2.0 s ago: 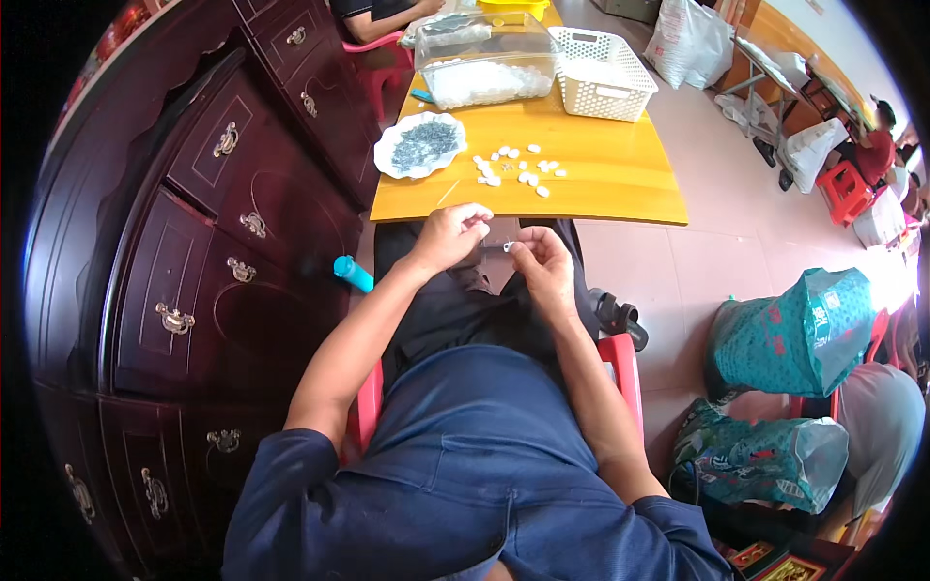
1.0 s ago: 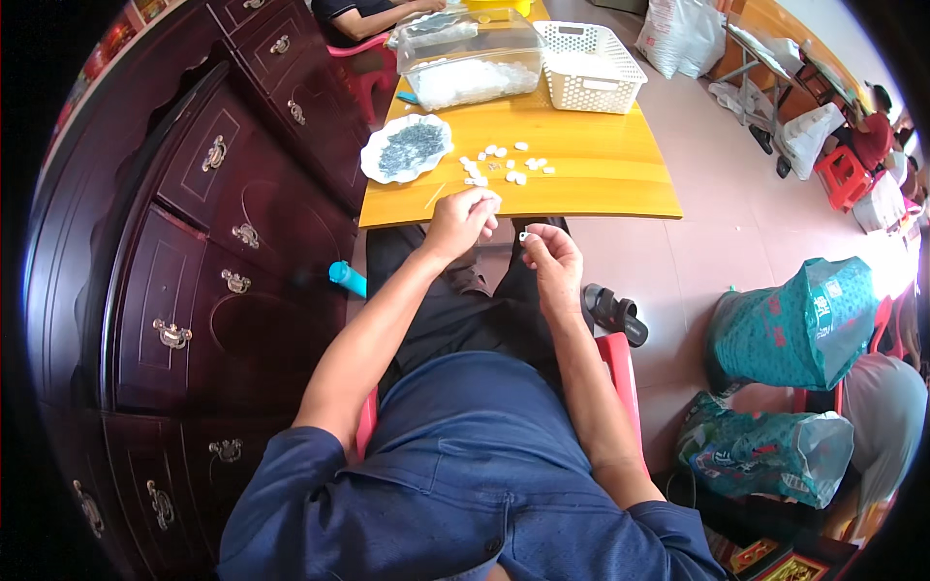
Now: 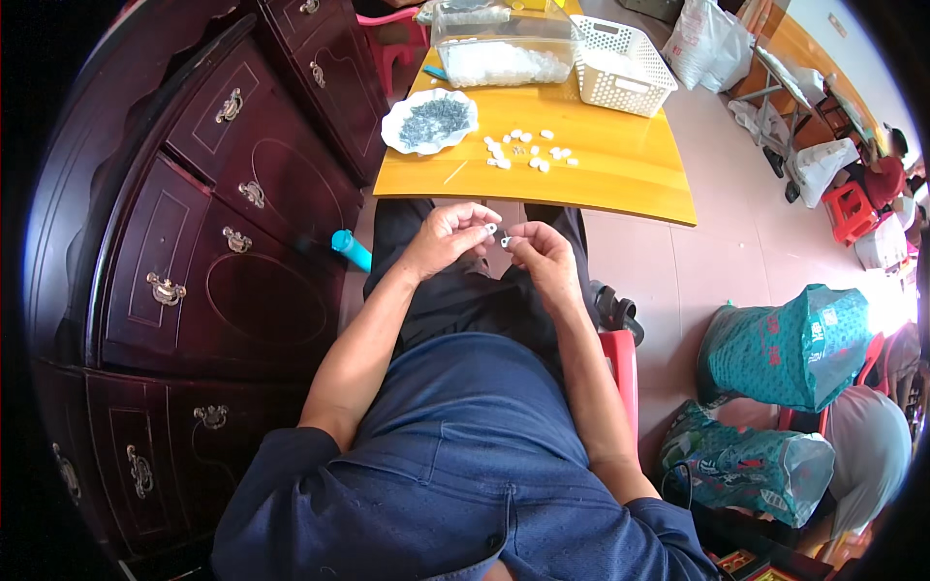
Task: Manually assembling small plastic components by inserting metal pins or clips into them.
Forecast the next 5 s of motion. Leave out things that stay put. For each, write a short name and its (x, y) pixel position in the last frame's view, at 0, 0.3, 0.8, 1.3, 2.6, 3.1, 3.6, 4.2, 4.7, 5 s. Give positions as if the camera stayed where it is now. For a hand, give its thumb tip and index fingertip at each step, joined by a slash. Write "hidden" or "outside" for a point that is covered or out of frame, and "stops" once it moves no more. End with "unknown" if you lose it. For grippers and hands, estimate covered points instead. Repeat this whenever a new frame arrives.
white oval plastic shell: (491, 228) (492, 230) (494, 231) (498, 235) stops
left hand: (488, 228)/(499, 222) (489, 231)/(499, 224) (485, 226)/(498, 225) (493, 233)/(503, 230) (498, 245)/(506, 232) (501, 252)/(509, 231) stops

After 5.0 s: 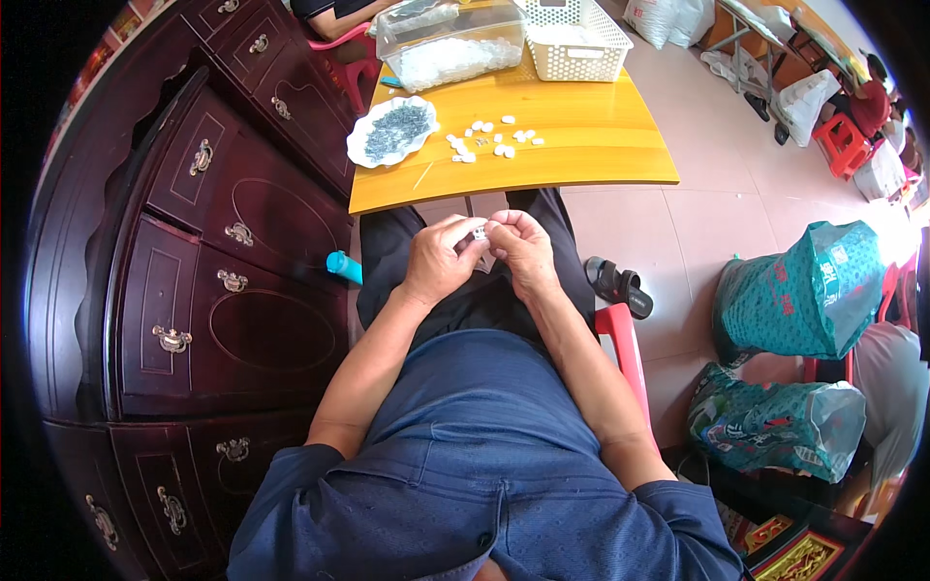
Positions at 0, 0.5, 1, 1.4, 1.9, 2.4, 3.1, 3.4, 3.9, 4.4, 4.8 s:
small white plastic insert: (481, 232) (481, 233) (481, 233) (479, 233) (494, 230) (520, 199) (528, 184) hidden hidden hidden hidden
white oval plastic shell: (477, 232) (478, 233) (476, 233) (475, 233) (490, 229) (517, 199) (524, 182) hidden hidden hidden hidden
left hand: (484, 244)/(485, 222) (486, 243)/(486, 222) (486, 242)/(486, 221) (484, 243)/(486, 222) (497, 237)/(499, 220) (526, 203)/(527, 191) (527, 187)/(532, 181) (503, 168)/(502, 170) (487, 112)/(491, 108) (475, 148)/(475, 146) (490, 148)/(486, 149)
right hand: (490, 224)/(495, 217) (491, 225)/(495, 217) (489, 225)/(493, 217) (487, 227)/(491, 220) (502, 224)/(506, 220) (531, 200)/(536, 198) (540, 184)/(545, 183) (512, 211)/(509, 217) (504, 221)/(502, 225) stops

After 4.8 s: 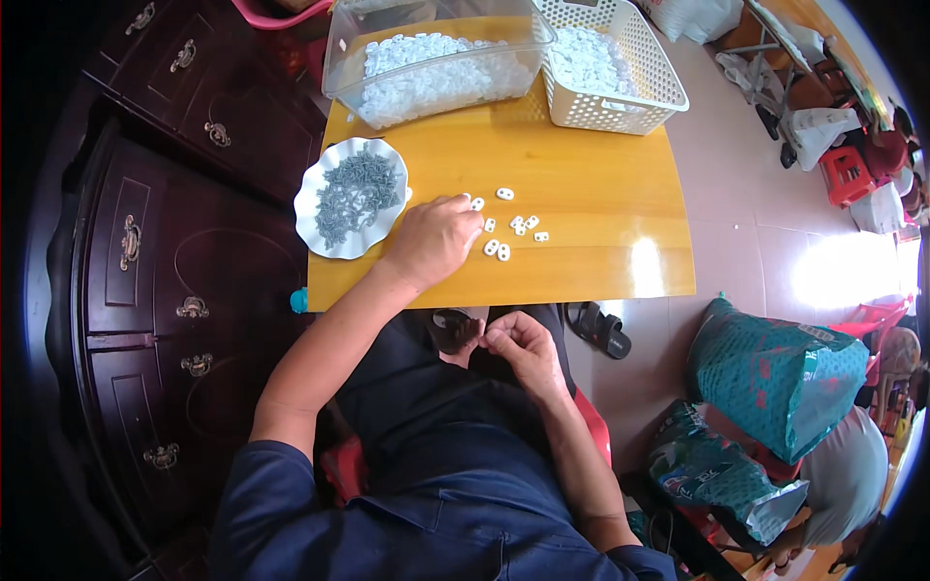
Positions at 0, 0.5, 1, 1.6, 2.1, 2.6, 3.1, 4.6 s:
small white plastic insert: (542, 237) (542, 237) (538, 237) (518, 287) (501, 327) (507, 335) (501, 339) (516, 333)
tiny metal spring: hidden hidden hidden hidden (479, 306) (496, 319) (499, 334) (515, 323)
left hand: (477, 229)/(472, 229) (472, 211)/(466, 206) (449, 275)/(450, 270) (450, 299)/(455, 298) (473, 304)/(481, 302) (488, 324)/(497, 317) (495, 328)/(502, 320) (490, 268)/(497, 251)
right hand: (491, 332)/(490, 332) (492, 330)/(489, 331) (548, 246)/(553, 240) (547, 236)/(553, 235) (512, 320)/(505, 314) (511, 334)/(505, 322) (503, 339)/(510, 327) (524, 328)/(533, 322)

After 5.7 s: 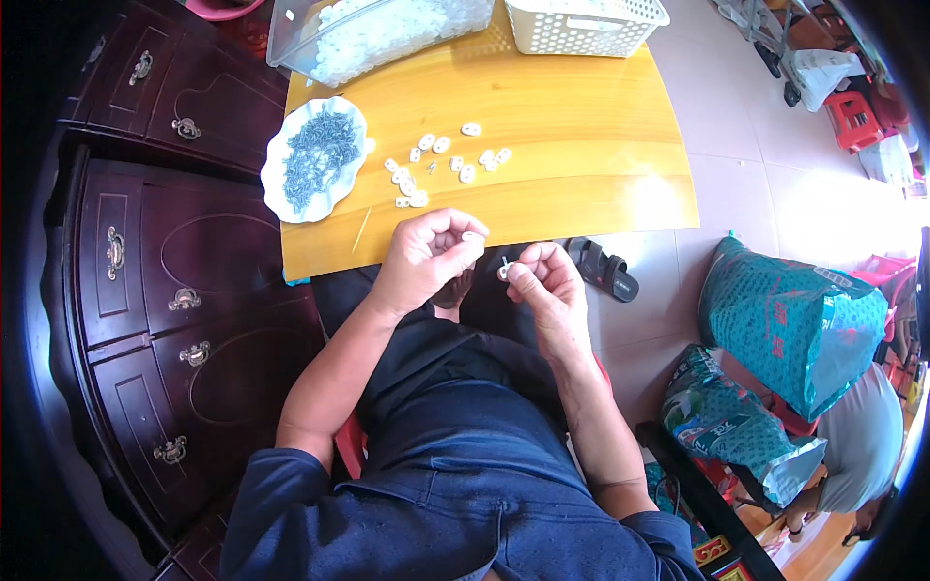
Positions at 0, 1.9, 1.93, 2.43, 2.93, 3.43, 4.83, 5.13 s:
white oval plastic shell: (471, 237) (496, 262) (496, 262) (498, 265) (505, 261) (505, 267) (506, 263) (512, 259)
left hand: (474, 241)/(481, 235) (492, 266)/(495, 255) (492, 266)/(496, 256) (492, 281)/(500, 258) (502, 279)/(509, 250) (505, 285)/(514, 255) (500, 274)/(502, 254) (504, 272)/(496, 275)

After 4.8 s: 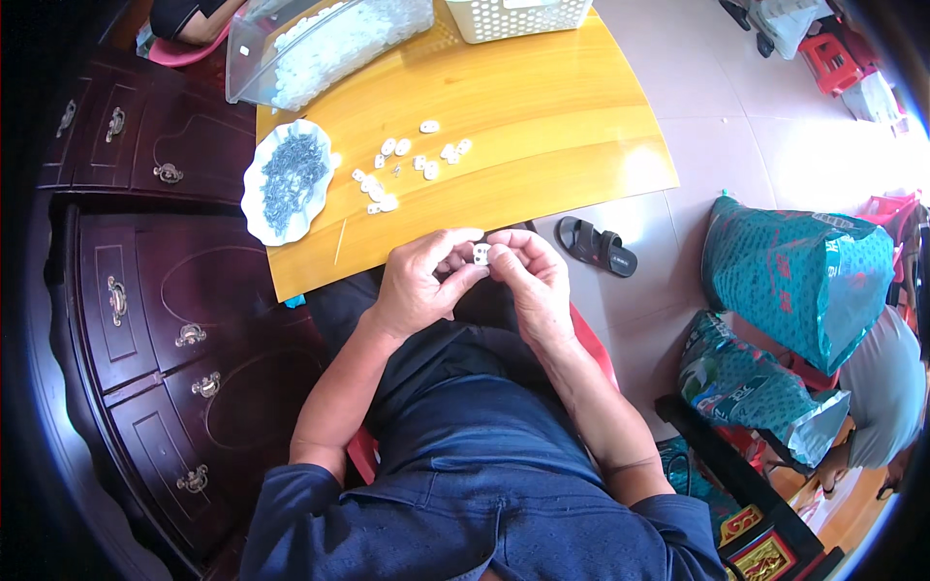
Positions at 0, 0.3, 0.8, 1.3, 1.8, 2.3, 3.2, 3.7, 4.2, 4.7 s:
small white plastic insert: (481, 259) (485, 254) (483, 258) (481, 264) (482, 259) (480, 257) (426, 196) stops
white oval plastic shell: (481, 251) (487, 246) (482, 249) (479, 253) (482, 249) (490, 242) (493, 251) (496, 252) (496, 252) (499, 240)
wooden toothpick: (339, 241) (339, 241) (339, 241) (339, 241) (339, 241) (339, 241) (343, 233) (350, 237) (363, 263) (464, 258)
left hand: (479, 263)/(477, 243) (483, 262)/(475, 265) (473, 265)/(472, 271) (471, 263)/(470, 268) (472, 256)/(469, 269) (475, 255)/(469, 265) (346, 239)/(337, 236) (342, 242)/(334, 247) (357, 265)/(352, 269) (449, 272)/(454, 263)

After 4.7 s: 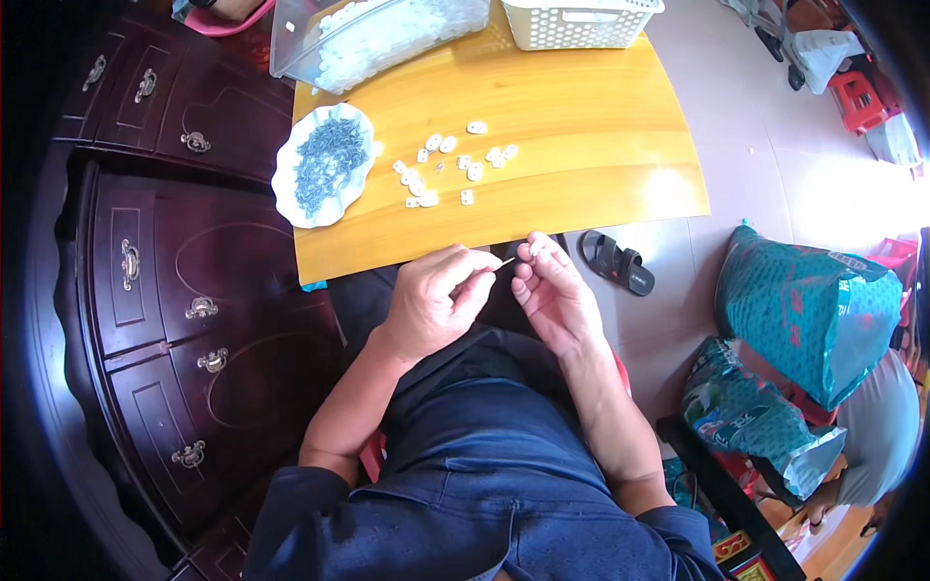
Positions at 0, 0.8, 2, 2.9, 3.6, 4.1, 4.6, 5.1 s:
white oval plastic shell: (533, 248) (523, 253) (525, 252) (524, 230) (490, 190) (484, 221) stops
wooden toothpick: (503, 263) (511, 256) (517, 262) (440, 252) (393, 236) (397, 232) (401, 228) hidden
left hand: (484, 275)/(491, 266) (498, 259)/(508, 254) (506, 262)/(507, 260) (433, 257)/(434, 254) (400, 238)/(397, 235) (397, 235)/(398, 229) (410, 227)/(407, 217) (416, 196)/(413, 196)
right hand: (543, 253)/(536, 237) (535, 257)/(527, 247) (537, 256)/(531, 245) (549, 232)/(549, 220) (543, 179)/(554, 171) (557, 165)/(557, 157) (562, 186)/(560, 182) (536, 232)/(539, 230)

